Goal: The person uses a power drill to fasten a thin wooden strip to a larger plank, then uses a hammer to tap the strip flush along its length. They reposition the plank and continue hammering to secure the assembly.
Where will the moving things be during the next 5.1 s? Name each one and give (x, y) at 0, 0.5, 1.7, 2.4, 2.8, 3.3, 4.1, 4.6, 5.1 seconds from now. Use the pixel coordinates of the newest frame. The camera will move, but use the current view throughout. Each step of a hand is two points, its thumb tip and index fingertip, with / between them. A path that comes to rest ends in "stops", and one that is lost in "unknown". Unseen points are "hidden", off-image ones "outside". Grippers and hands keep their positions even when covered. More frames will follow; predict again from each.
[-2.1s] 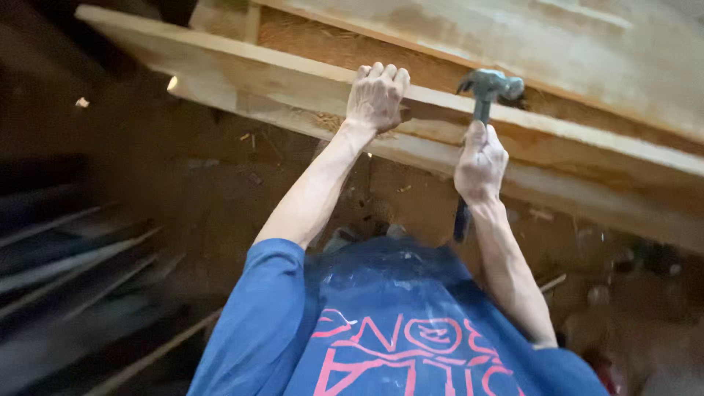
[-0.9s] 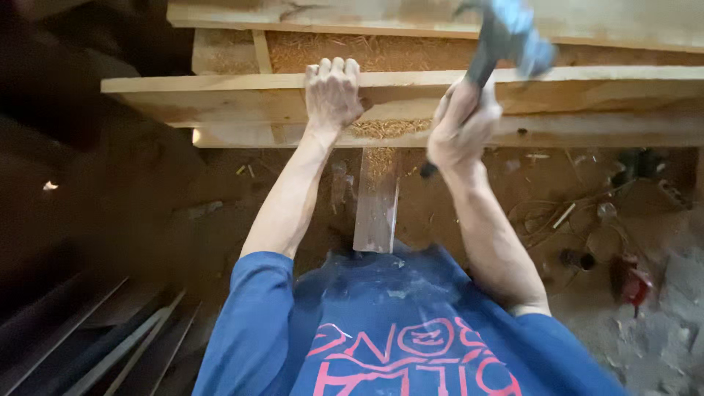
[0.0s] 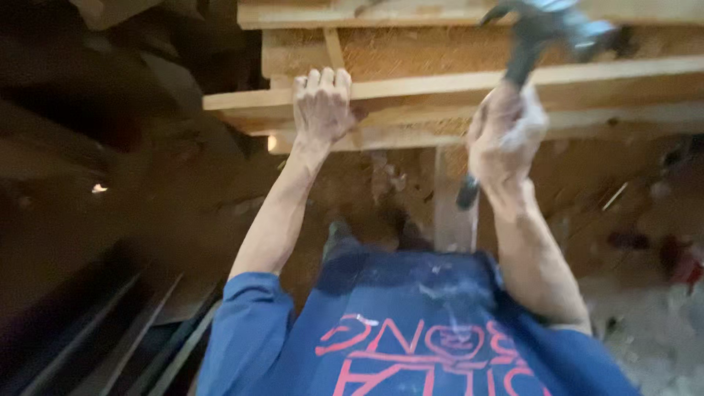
gray claw hammer: (517, 70) (419, 86) (266, 64) (248, 110) (440, 92) (365, 105) (517, 87) (636, 69) (636, 100)
left hand: (364, 92)/(338, 84) (266, 109)/(250, 92) (253, 116)/(223, 93) (256, 115)/(231, 95) (262, 113)/(246, 94) (290, 104)/(287, 94) (368, 108)/(362, 85) (398, 112)/(373, 86) (449, 101)/(437, 82)
right hand: (503, 103)/(484, 117) (403, 111)/(395, 116) (258, 95)/(280, 110) (239, 121)/(263, 137) (422, 124)/(409, 125) (362, 118)/(370, 129) (501, 113)/(483, 119) (619, 106)/(575, 114) (601, 115)/(573, 123)

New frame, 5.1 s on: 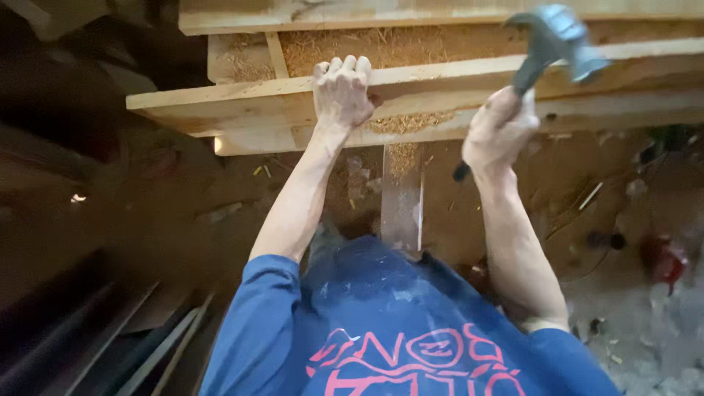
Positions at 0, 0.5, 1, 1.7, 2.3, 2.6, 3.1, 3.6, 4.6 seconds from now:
gray claw hammer: (526, 77) (481, 89) (407, 84) (582, 72) (554, 75) (594, 72) (600, 63) outside outside
left hand: (375, 94)/(359, 75) (371, 84)/(360, 71) (371, 87)/(358, 47) (387, 82)/(386, 77) (442, 77)/(431, 61) (432, 81)/(430, 67) (448, 75)/(429, 72) (472, 77)/(467, 56) (524, 68)/(519, 52)
right hand: (492, 94)/(479, 106) (470, 84)/(468, 106) (398, 91)/(406, 107) (552, 93)/(533, 101) (553, 90)/(547, 105) (595, 74)/(589, 76) (585, 80)/(579, 98) (695, 52)/(669, 70) outside/(692, 80)

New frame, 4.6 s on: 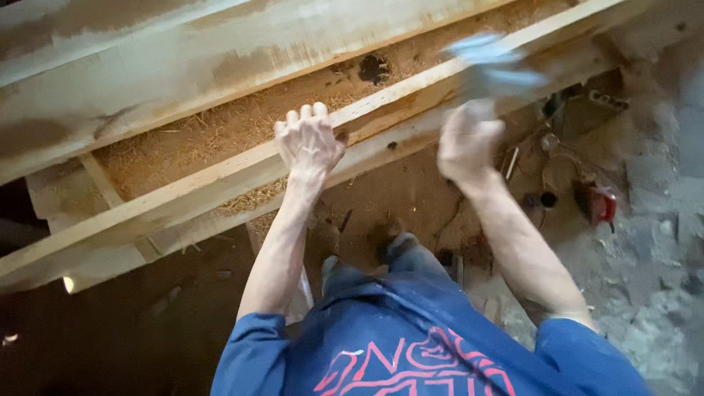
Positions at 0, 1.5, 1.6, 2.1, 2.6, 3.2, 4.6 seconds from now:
gray claw hammer: (477, 92) (475, 64) (532, 32) (606, 25) (602, 33) (543, 40) outside
left hand: (329, 126)/(314, 114) (393, 92)/(364, 97) (378, 99)/(363, 96) (402, 94)/(365, 101) (407, 92)/(363, 94) (415, 89)/(399, 70) (422, 84)/(407, 71)
right hand: (452, 106)/(450, 120) (478, 84)/(475, 102) (526, 65)/(509, 85) (541, 65)/(531, 76) (572, 40)/(557, 60) (544, 55)/(535, 76) (611, 25)/(595, 46)

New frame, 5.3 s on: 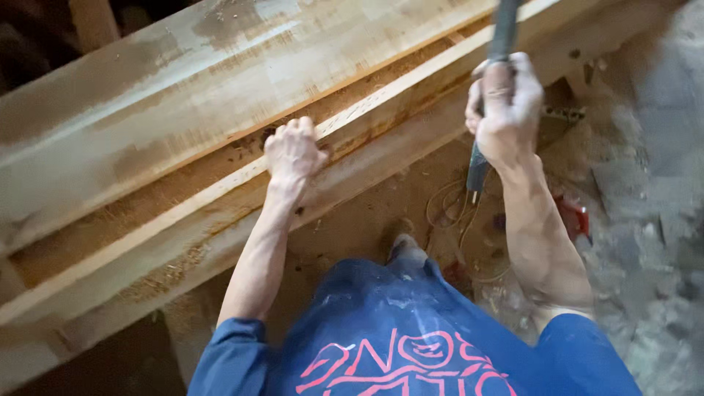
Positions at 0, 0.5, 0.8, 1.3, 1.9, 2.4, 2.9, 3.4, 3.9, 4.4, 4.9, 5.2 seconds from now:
gray claw hammer: (500, 46) (478, 31) (454, 64) (510, 37) (513, 44) (518, 45) (483, 61) (574, 7) (533, 26) (550, 17) outside (573, 15)
left hand: (322, 148)/(303, 133) (356, 118)/(356, 104) (350, 118)/(354, 108) (358, 118)/(358, 103) (375, 108)/(375, 96) (387, 106)/(379, 90) (379, 106)/(375, 94) (427, 91)/(412, 67) (428, 74)/(431, 60) (440, 83)/(434, 59) (467, 70)/(450, 46) (465, 69)/(451, 46)
right hand: (492, 65)/(480, 78) (476, 65)/(469, 69) (459, 82)/(464, 87) (502, 60)/(505, 72) (519, 59)/(513, 69) (517, 54)/(520, 72) (482, 78)/(489, 89) (583, 14)/(557, 34) (538, 32)/(534, 39) (554, 23)/(552, 35) (585, 8)/(581, 24) (570, 12)/(575, 22)

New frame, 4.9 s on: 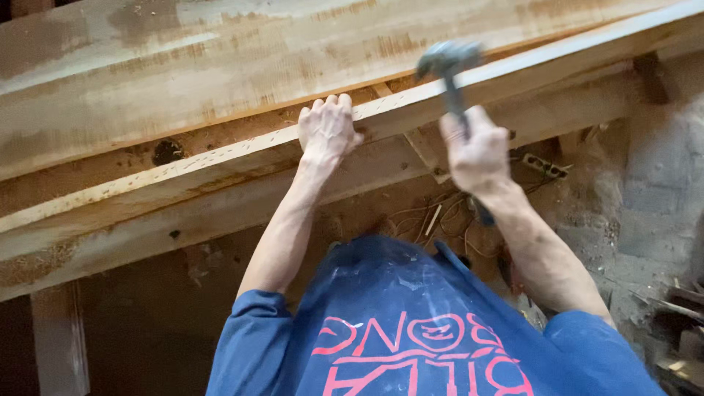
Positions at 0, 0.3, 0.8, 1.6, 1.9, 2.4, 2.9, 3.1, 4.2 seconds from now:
gray claw hammer: (455, 102) (439, 127) (465, 108) (601, 77) (585, 46) (547, 72) (564, 74) (591, 52) (585, 86)
left hand: (357, 140)/(340, 112) (357, 138)/(342, 112) (356, 140)/(343, 115) (413, 122)/(395, 98) (425, 108)/(417, 90) (430, 111)/(424, 93) (431, 100)/(431, 87) (440, 107)/(436, 87) (486, 98)/(477, 71)
right hand: (450, 124)/(454, 134) (430, 125)/(445, 132) (457, 116)/(463, 133) (589, 106)/(551, 119) (591, 77)/(571, 97) (549, 89)/(545, 103) (572, 83)/(560, 91) (592, 80)/(577, 92) (579, 88)/(575, 107)

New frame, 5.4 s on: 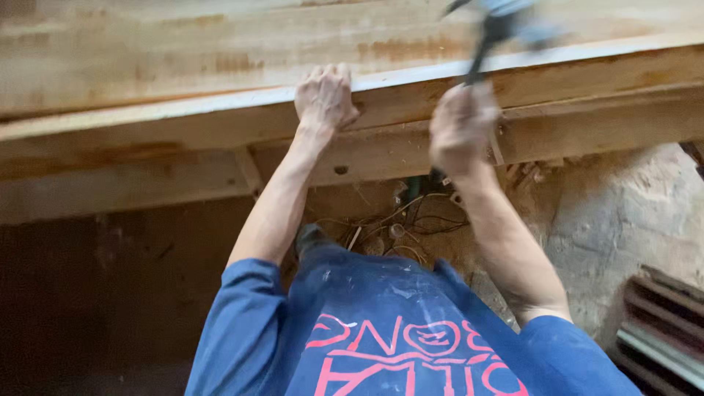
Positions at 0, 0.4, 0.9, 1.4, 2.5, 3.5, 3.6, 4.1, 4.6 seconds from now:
gray claw hammer: (477, 66) (413, 87) (464, 97) (480, 81) (567, 85) (633, 49) (581, 72) (634, 43) outside
left hand: (351, 104)/(336, 82) (325, 101)/(315, 89) (360, 105)/(355, 83) (401, 103)/(397, 74) (412, 100)/(415, 77) (471, 81)/(476, 68) (471, 83)/(474, 71) (472, 91)/(474, 67) (533, 77)/(539, 56)
right hand: (464, 89)/(441, 114) (397, 110)/(400, 127) (461, 100)/(463, 127) (474, 92)/(469, 125) (555, 97)/(531, 120) (624, 68)/(607, 93) (585, 85)/(580, 111) (657, 65)/(622, 89) outside

